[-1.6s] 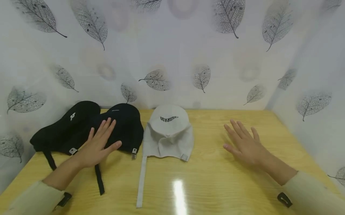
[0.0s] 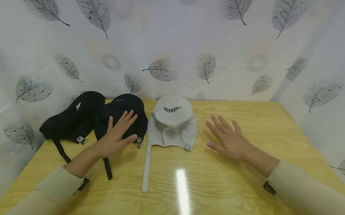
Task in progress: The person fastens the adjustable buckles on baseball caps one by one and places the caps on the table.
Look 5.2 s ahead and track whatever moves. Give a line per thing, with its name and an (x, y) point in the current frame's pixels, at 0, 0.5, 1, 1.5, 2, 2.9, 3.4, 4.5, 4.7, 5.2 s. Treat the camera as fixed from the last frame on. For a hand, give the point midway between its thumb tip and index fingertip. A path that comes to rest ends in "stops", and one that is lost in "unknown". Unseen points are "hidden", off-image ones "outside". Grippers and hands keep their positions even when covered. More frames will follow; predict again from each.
left hand: (137, 126) (146, 132) unknown

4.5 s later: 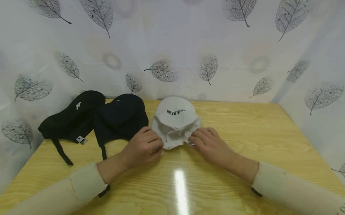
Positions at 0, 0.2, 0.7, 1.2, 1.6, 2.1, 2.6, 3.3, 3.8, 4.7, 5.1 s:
left hand: (161, 148) (162, 148) (165, 147) (166, 147) (166, 147) (166, 147) (167, 147) (168, 146) (171, 148) stops
right hand: (190, 144) (189, 145) (188, 142) (188, 142) (187, 143) (187, 143) (187, 144) (186, 145) (185, 145) (181, 146) (180, 146)

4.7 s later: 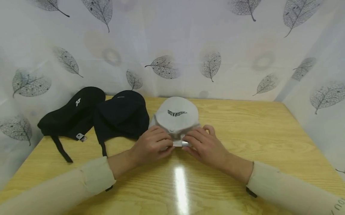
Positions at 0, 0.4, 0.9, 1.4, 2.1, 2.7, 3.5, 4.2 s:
left hand: (172, 146) (172, 147) (174, 148) (174, 148) (174, 148) (174, 149) (177, 152) (179, 147)

